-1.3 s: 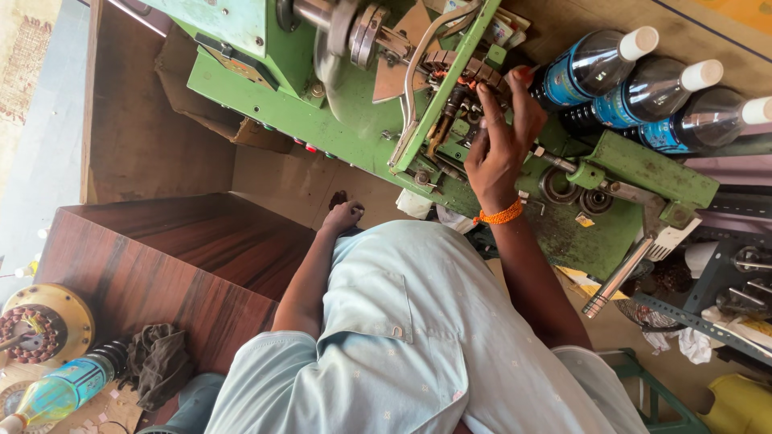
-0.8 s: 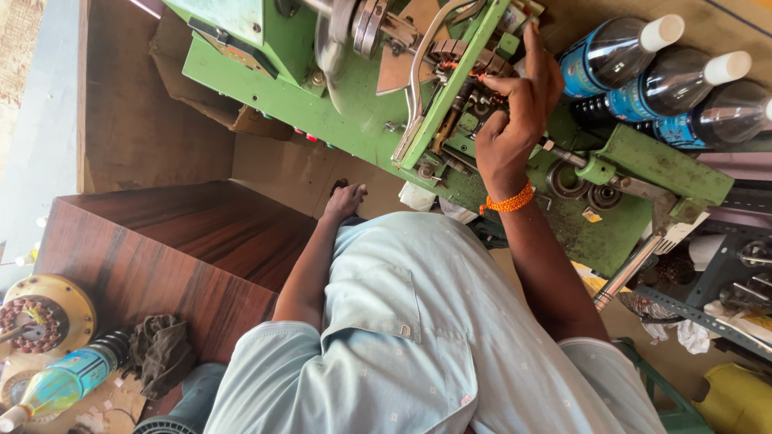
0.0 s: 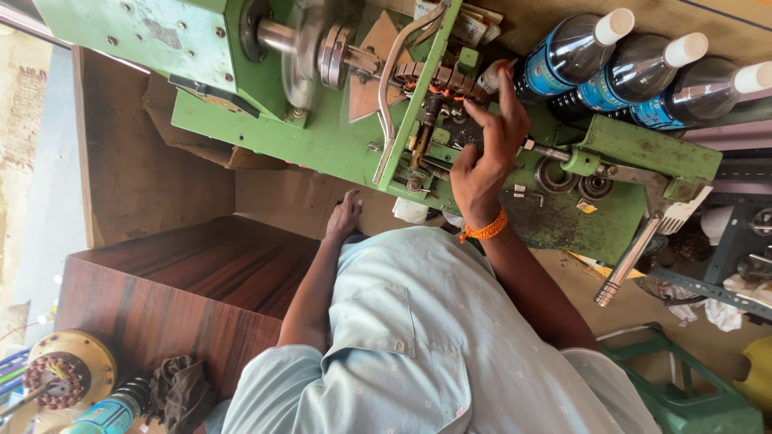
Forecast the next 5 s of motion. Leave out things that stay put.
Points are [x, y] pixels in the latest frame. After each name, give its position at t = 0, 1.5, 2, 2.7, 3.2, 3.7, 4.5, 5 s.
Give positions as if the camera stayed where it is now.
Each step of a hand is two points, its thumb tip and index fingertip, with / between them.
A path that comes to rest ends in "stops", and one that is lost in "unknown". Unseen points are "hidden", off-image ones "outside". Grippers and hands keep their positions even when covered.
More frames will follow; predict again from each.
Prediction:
left hand: [367, 197]/[361, 183] [349, 212]/[357, 204] [353, 217]/[359, 212] [345, 218]/[352, 212] [353, 219]/[360, 211] [354, 211]/[361, 206] [359, 186]/[355, 185] [358, 209]/[362, 206]
right hand: [481, 149]/[470, 110] [587, 258]/[593, 247] unknown

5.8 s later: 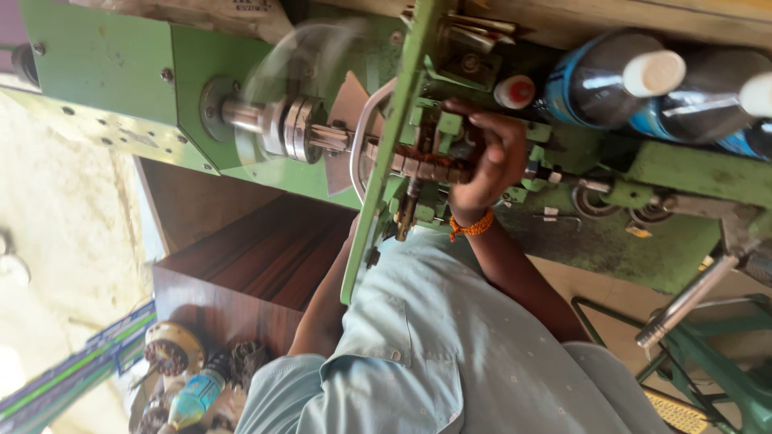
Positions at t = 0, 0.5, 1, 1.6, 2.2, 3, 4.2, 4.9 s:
copper-wound fan stator: [425, 165] [425, 165] [425, 165] [425, 165] [425, 165] [425, 165] [533, 148] [417, 158]
steel lever handle: [688, 301] [688, 301] [688, 301] [693, 304] [699, 308] outside hidden hidden
left hand: [403, 201]/[399, 191] [397, 217]/[395, 208] [368, 225]/[372, 219] [294, 229]/[287, 225] [354, 281]/[355, 260] [371, 290]/[365, 254] [242, 252]/[256, 240] [381, 163]/[378, 127]
right hand: [503, 151]/[481, 118] [502, 170]/[480, 142] [477, 166]/[466, 132] [763, 242]/outside [713, 316]/[735, 310] outside [545, 139]/[543, 100] [388, 189]/[409, 132]

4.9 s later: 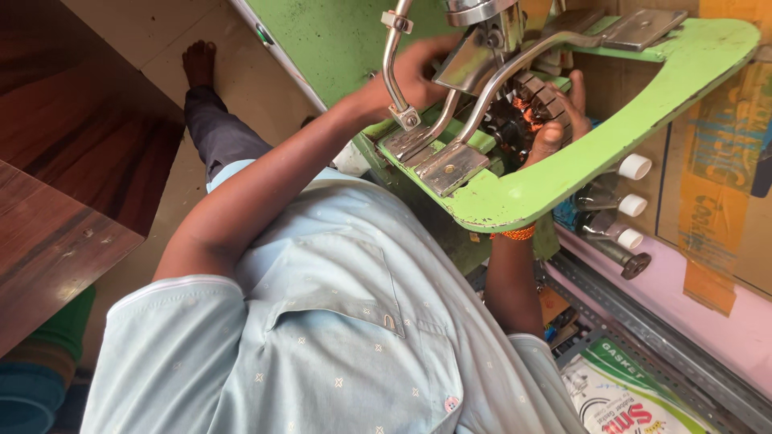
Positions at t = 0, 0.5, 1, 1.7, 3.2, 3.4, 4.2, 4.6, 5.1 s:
copper-wound fan stator: [528, 115] [532, 113] [528, 126] [528, 126] [528, 126] [528, 126] [527, 115] [498, 112] [495, 116]
steel lever handle: [511, 295] [511, 295] [511, 295] [511, 295] [511, 295] [511, 295] [511, 295] [511, 295] [467, 289]
left hand: [464, 84]/[471, 47] [470, 111]/[487, 59] [412, 88]/[421, 68] [478, 137]/[469, 123] [398, 47]/[412, 25] outside [479, 88]/[484, 59] [466, 91]/[474, 62] [465, 96]/[477, 74]
right hand: [552, 131]/[554, 94] [566, 119]/[566, 85] [606, 112]/[585, 73] [566, 81]/[575, 38] [611, 111]/[615, 66] [548, 141]/[564, 93] [552, 116]/[560, 85] [562, 292]/[560, 278] [463, 304]/[441, 296]

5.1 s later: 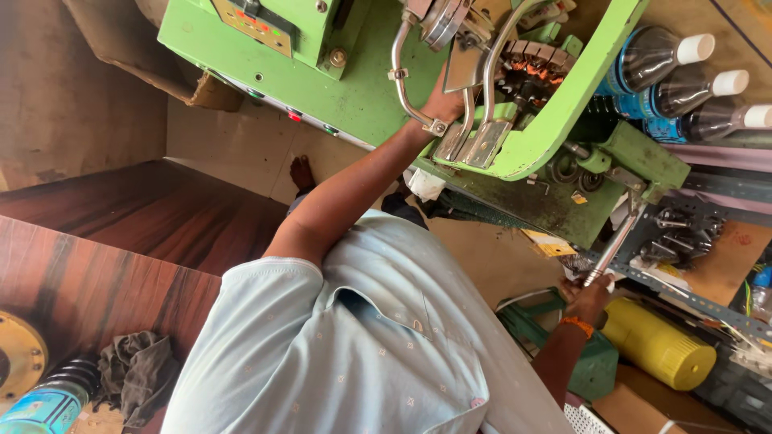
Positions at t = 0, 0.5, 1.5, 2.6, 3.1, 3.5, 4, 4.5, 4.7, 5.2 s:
copper-wound fan stator: [533, 72] [522, 68] [527, 88] [539, 74] [536, 79] [534, 74] [551, 59] [541, 65] stops
left hand: [504, 73]/[506, 50] [500, 90]/[471, 85] [500, 117]/[510, 74] [452, 130]/[456, 117] [443, 139]/[456, 129] [433, 132]/[451, 125] [386, 147]/[388, 128] [295, 145]/[323, 138] [304, 136]/[313, 121] [320, 134]/[309, 114]
right hand: [616, 267]/[587, 268] [620, 119]/[606, 96] [580, 83]/[571, 59] [554, 80]/[536, 68] [552, 35]/[543, 31] [554, 28]/[552, 27] [535, 59]/[547, 41] [539, 59]/[541, 37] [539, 62]/[541, 43] [526, 55]/[535, 40]

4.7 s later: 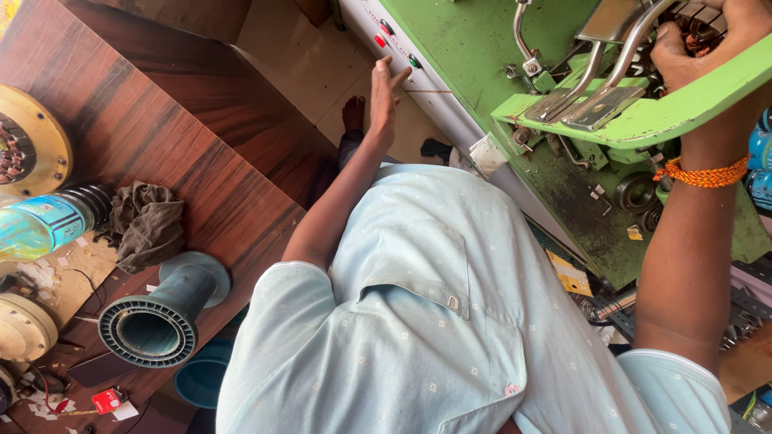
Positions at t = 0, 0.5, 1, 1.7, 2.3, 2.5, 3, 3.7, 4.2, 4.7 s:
copper-wound fan stator: [696, 34] [687, 38] [675, 50] [689, 44] stops
left hand: [379, 55]/[391, 48] [395, 60]/[390, 39] [358, 53]/[358, 38] [370, 93]/[343, 54] [391, 121]/[398, 110] [395, 117]/[401, 110] [402, 136]/[411, 123] [461, 148]/[466, 144] [424, 139]/[424, 124] [456, 161]/[471, 144]
right hand: [679, 49]/[694, 24] [668, 34]/[688, 19] [670, 24]/[685, 8] [734, 39]/[717, 21] [699, 7]/outside [707, 15]/outside [704, 18]/[681, 8] [704, 13]/[675, 12] [701, 18]/[669, 8] [687, 24]/outside

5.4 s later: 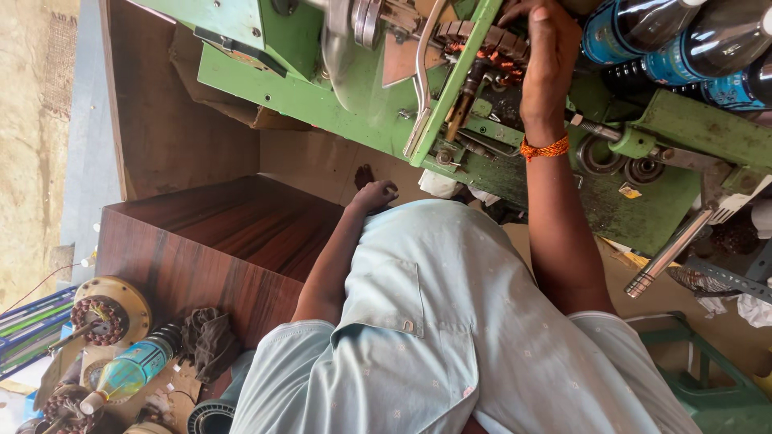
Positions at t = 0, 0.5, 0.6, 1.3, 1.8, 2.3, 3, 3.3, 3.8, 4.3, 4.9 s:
left hand: [405, 193]/[403, 184] [407, 189]/[404, 182] [406, 189]/[403, 182] [404, 189]/[402, 183] [405, 189]/[403, 183] [401, 185]/[399, 179] [401, 185]/[399, 182] [401, 185]/[399, 181] [399, 184]/[397, 180] [392, 185]/[391, 181] [346, 155]/[345, 154]
right hand: [544, 12]/[510, 24] [549, 11]/[511, 25] [547, 8]/[514, 27] [549, 10]/[513, 28] [552, 5]/[522, 22] outside/[542, 22] outside/[531, 5] outside outside outside outside

